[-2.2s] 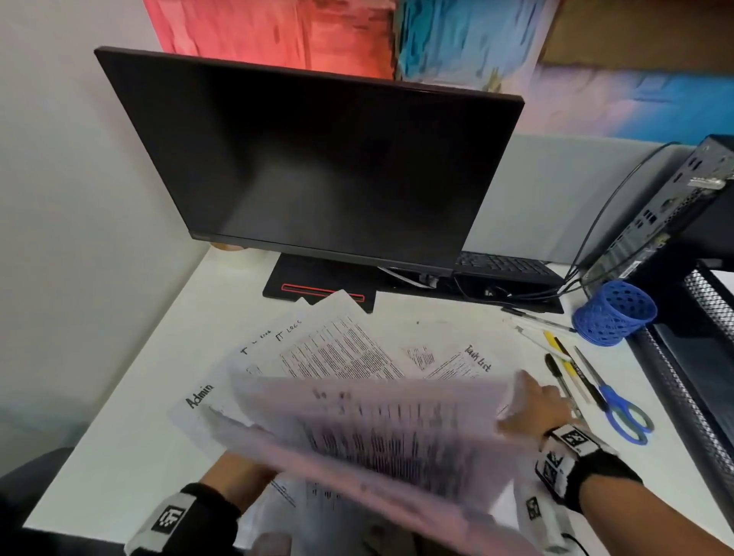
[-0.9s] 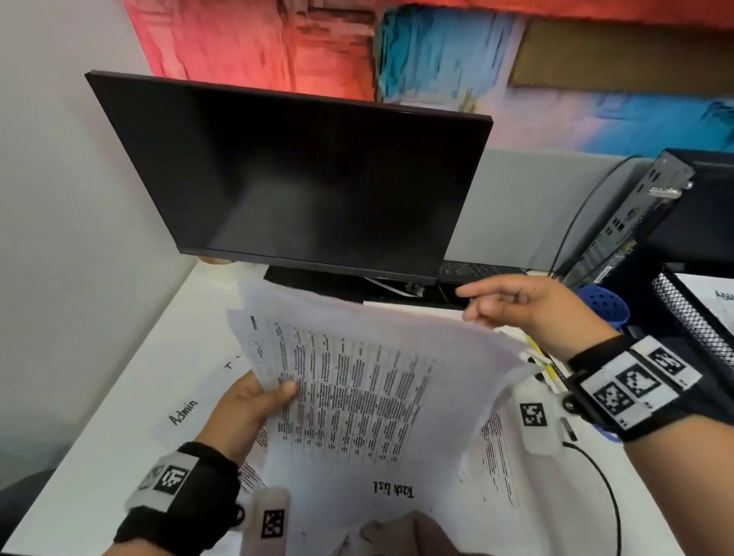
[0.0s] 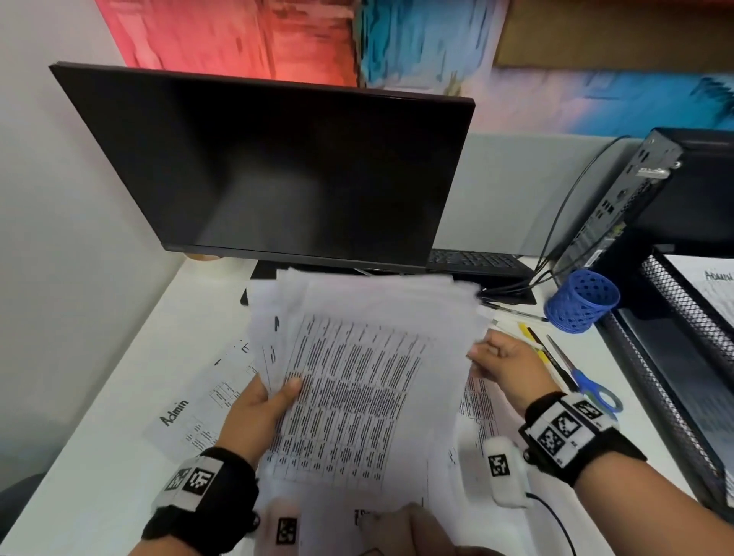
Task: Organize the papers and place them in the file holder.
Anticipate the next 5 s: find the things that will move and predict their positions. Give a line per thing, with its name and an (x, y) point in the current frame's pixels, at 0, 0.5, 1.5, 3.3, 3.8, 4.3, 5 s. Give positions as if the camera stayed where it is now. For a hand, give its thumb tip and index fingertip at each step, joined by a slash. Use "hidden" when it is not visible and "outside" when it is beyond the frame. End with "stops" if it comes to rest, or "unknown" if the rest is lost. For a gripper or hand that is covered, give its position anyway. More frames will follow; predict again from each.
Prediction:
paper stack marked Task list: (361, 395) (401, 287) (426, 334) (478, 321) hidden hidden hidden
left hand: (308, 375)/(306, 365) (352, 317)/(321, 276) (386, 344)/(368, 321) (436, 353)/(426, 318) unknown
right hand: (470, 356)/(466, 356) (500, 300)/(503, 266) (540, 257)/(568, 218) (581, 397)/(569, 365) unknown

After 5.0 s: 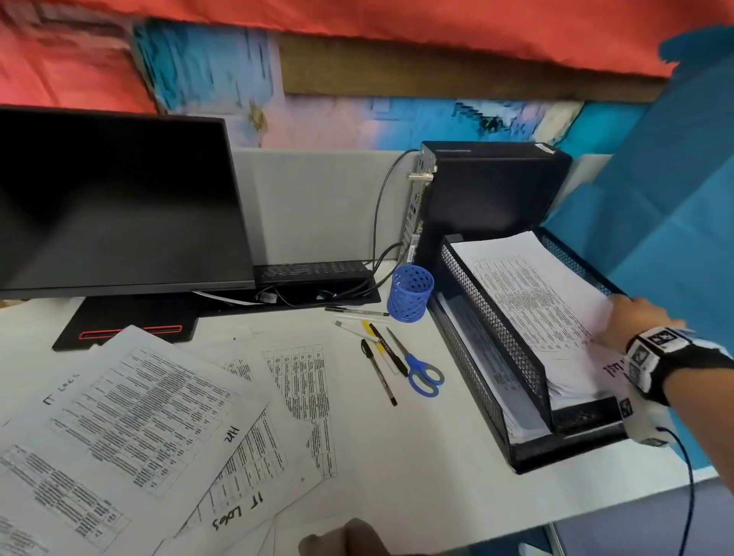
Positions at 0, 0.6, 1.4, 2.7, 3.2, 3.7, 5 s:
paper stack marked IT Logs / HR: (138, 418) (138, 418) (169, 441) (100, 450) (60, 489) (67, 522) (55, 508)

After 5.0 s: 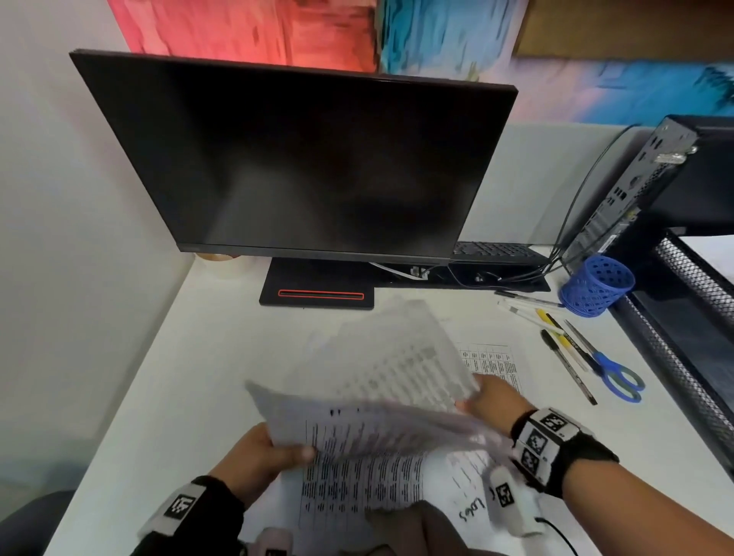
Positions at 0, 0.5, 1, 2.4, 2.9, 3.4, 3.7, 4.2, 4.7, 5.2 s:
paper stack marked IT Logs / HR: (367, 459) (382, 382) (388, 374) (391, 447) (375, 432) (376, 418) (377, 414) (437, 378) (500, 371) (561, 365)
left hand: (319, 472)/(329, 437) (321, 358)/(317, 334) (321, 344)/(314, 318) (324, 427)/(328, 411) (344, 415)/(328, 399) (346, 404)/(329, 383) (346, 400)/(328, 376) (390, 348)/(382, 336) (446, 331)/(429, 313) (511, 340)/(487, 316)
right hand: (457, 404)/(452, 401) (483, 369)/(485, 369) (493, 343)/(473, 337) (421, 420)/(441, 421) (446, 427)/(467, 427) (489, 420)/(531, 410) (504, 423)/(522, 398) (545, 355)/(542, 340) (589, 328)/(567, 322) (615, 353)/(620, 319)

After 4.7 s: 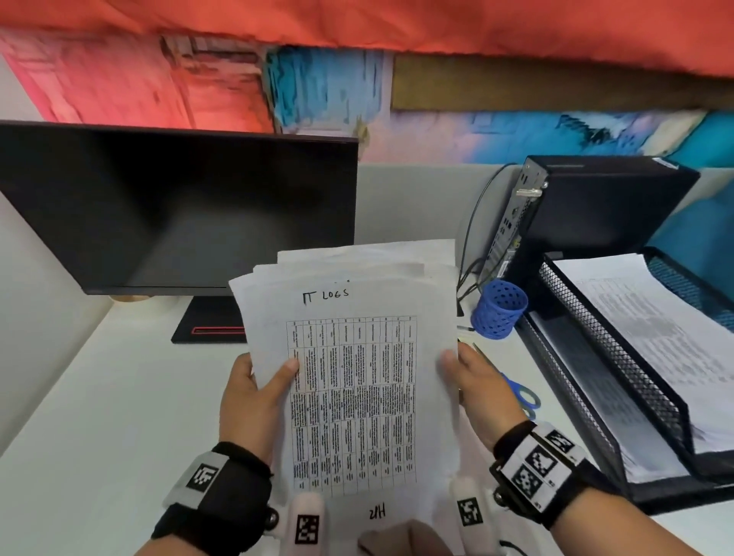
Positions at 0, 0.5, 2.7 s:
paper stack marked IT Logs / HR: (353, 395) (388, 385) (382, 373)
left hand: (295, 359)/(283, 343) (331, 364)/(310, 342) (315, 365)/(317, 344)
right hand: (442, 349)/(426, 345) (446, 371)/(454, 339) (441, 351)/(428, 333)

